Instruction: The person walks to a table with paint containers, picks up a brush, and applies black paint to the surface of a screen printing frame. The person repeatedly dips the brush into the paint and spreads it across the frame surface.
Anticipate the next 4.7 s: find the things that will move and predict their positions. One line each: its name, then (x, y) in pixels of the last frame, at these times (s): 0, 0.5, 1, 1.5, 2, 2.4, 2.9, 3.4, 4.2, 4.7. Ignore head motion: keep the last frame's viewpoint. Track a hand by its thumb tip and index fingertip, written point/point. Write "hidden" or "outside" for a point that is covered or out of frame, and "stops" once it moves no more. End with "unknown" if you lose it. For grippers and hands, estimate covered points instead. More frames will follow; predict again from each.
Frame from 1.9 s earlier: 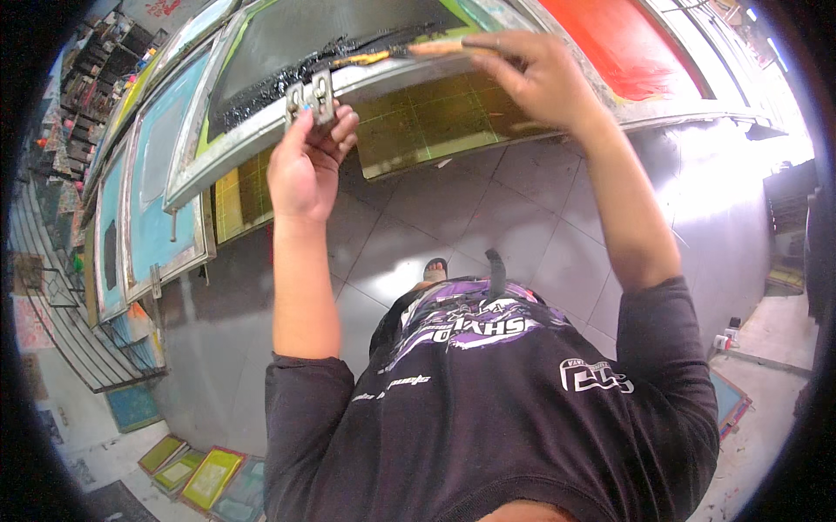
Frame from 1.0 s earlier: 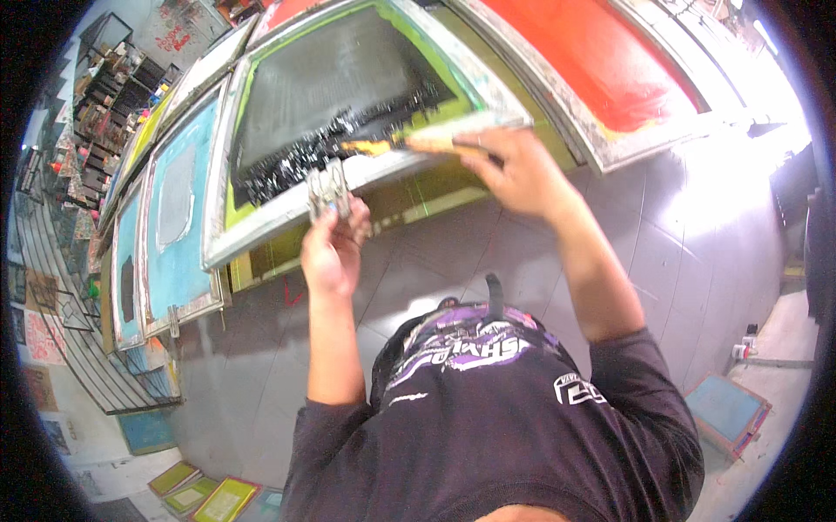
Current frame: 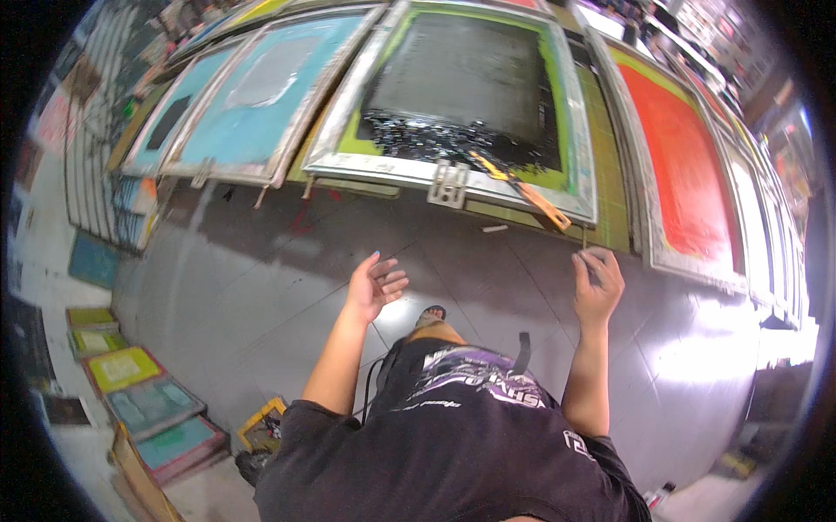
left hand: (374, 252)/(395, 262) (329, 463)/(331, 464) (257, 399)/(262, 402) (207, 380)/(216, 383) (207, 377)/(213, 381) (145, 330)/(147, 332) (136, 316)/(138, 319) (125, 255)/(127, 262) (153, 88)/(156, 81) (175, 55)/(183, 55)
right hand: (578, 260)/(582, 252) (442, 268)/(446, 261) (412, 286)/(412, 274) (325, 258)/(333, 256) (181, 233)/(190, 229) (204, 228)/(210, 227) (165, 208)/(171, 206) (139, 163)/(145, 160) (154, 76)/(155, 82) (175, 59)/(178, 54)

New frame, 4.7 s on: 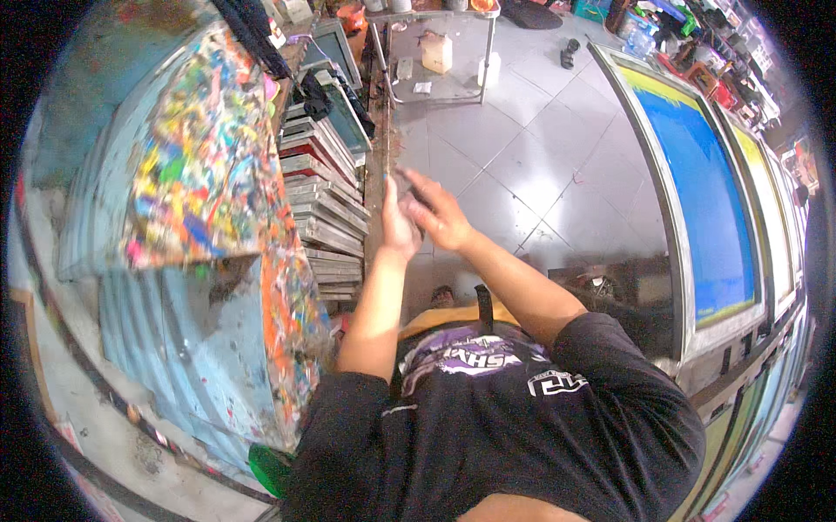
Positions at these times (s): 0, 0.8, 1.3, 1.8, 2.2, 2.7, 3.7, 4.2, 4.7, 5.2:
black rag: (320, 94) (320, 94) (323, 91) (340, 67) (384, 8) outside outside outside outside (400, 6)
left hand: (385, 178)/(422, 171) (350, 100)/(350, 110) (309, 106)/(308, 120) (328, 70)/(325, 73) (383, 13)/(379, 12) outside outside (410, 1)/outside (426, 1)/outside (432, 6)/(423, 1)
right hand: (413, 210)/(409, 175) (416, 42)/(412, 43) (408, 17)/(406, 19) (422, 12)/(419, 16) outside outside outside outside outside outside

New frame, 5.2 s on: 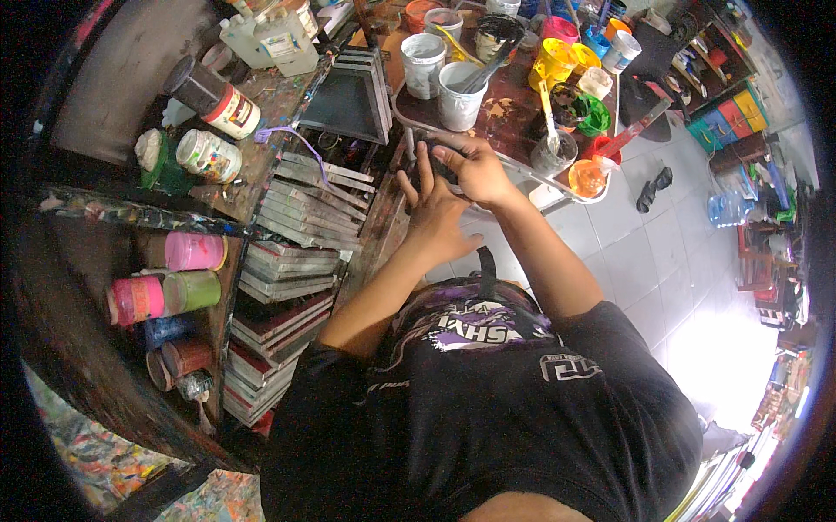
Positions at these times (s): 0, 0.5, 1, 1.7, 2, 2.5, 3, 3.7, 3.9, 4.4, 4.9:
black rag: (438, 163) (451, 165) (432, 204) (291, 228) (291, 228) (291, 228) (291, 228) hidden hidden hidden hidden
left hand: (478, 240)/(473, 203) (478, 232)/(477, 208) (415, 197)/(410, 173) (346, 295)/(334, 286) (345, 317)/(335, 310) (399, 213)/(397, 220) (427, 6)/(429, 14) (450, 20)/(452, 50) (446, 24)/(454, 50) (445, 9)/(447, 30) outside/(474, 17)
right hand: (434, 152)/(428, 139) (442, 130)/(430, 139) (434, 191)/(429, 175) (521, 184)/(517, 166) (583, 236)/(575, 238) (629, 253)/(621, 255) (636, 256)/(630, 255) (617, 319)/(608, 320) (616, 322)/(606, 323) (615, 318)/(606, 317) (608, 326)/(600, 328)

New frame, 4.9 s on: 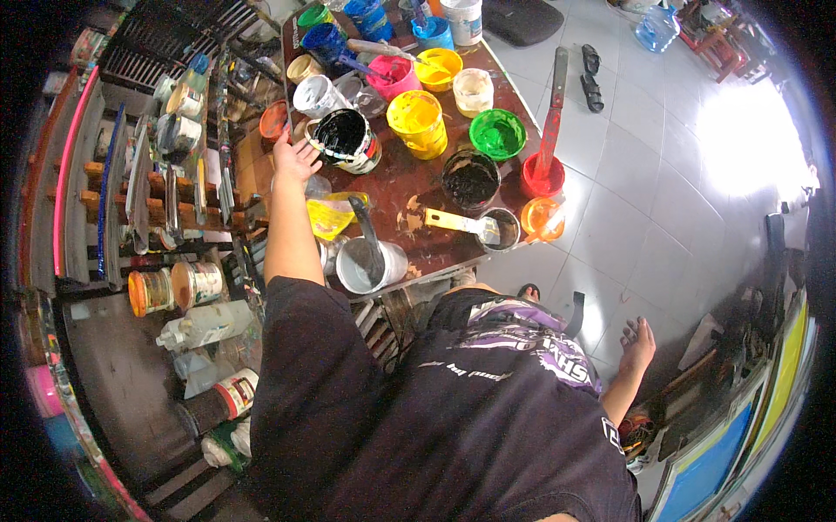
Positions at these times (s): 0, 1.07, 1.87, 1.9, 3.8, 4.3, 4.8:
black ink bucket with handle: (346, 140) (595, 127) (717, 490) (713, 494) outside stops
left hand: (283, 130)/(309, 136) outside unknown
right hand: (643, 321)/(639, 317) (587, 435)/(585, 430) (553, 514)/(552, 509) (552, 515)/(552, 509) outside outside outside

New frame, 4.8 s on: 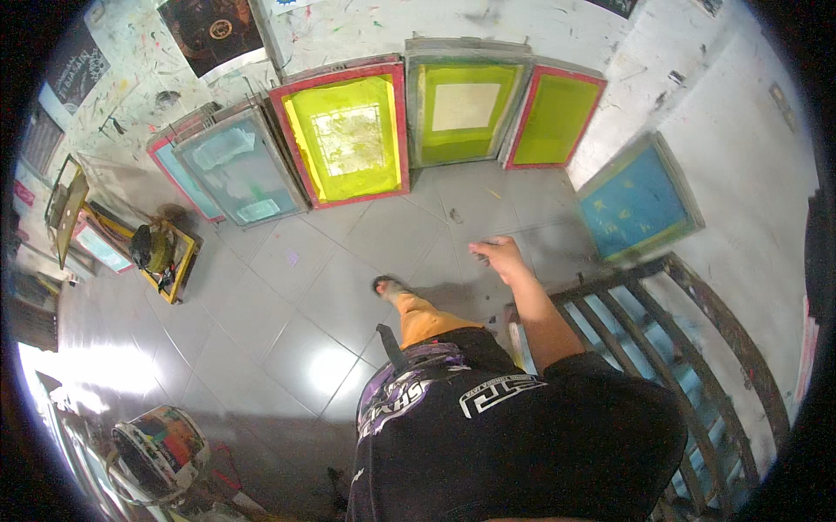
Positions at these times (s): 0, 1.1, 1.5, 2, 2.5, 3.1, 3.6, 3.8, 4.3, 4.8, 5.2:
black ink bucket with handle: (159, 453) (178, 421) (148, 422) (119, 413) (83, 414) hidden (75, 445) hidden hidden hidden hidden
left hand: (130, 489)/(108, 486) (159, 435)/(165, 440) (134, 427)/(136, 441) (111, 420)/(106, 423) (80, 418)/(73, 415) unknown
right hand: (471, 243)/(471, 248) (159, 287)/(164, 288) (129, 331)/(132, 331) (98, 381)/(101, 385) (76, 393)/(77, 394) (67, 363)/(69, 364) (59, 410)/(61, 414) unknown

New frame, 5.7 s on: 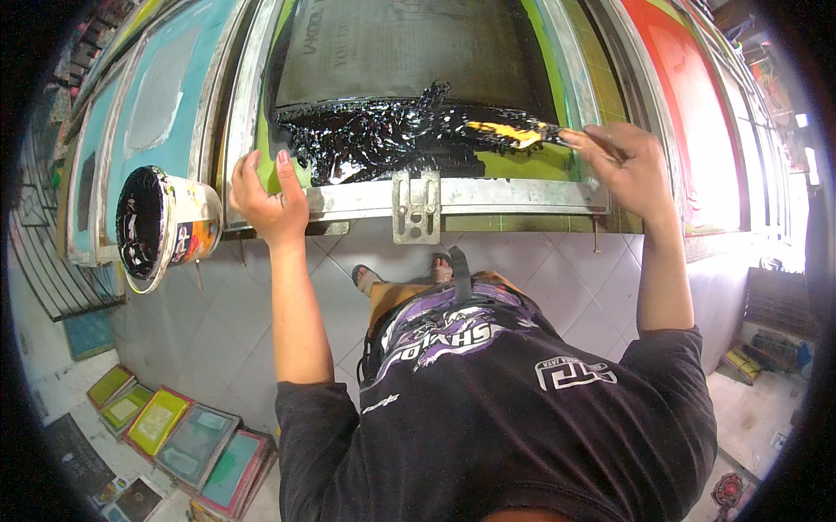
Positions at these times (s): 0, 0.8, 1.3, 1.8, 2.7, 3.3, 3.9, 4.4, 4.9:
yellow ink spatula with wooden handle: (525, 134) (541, 139) (522, 137) (572, 140) (554, 136) (507, 113) (458, 120) (508, 67) (477, 120)
right hand: (582, 151)/(585, 136) (596, 151)/(600, 136) (578, 150)/(589, 140) (631, 156)/(631, 144) (609, 144)/(611, 131) (568, 119)/(572, 101) (519, 131)/(520, 117) (591, 112)/(580, 139) (535, 150)/(530, 151)

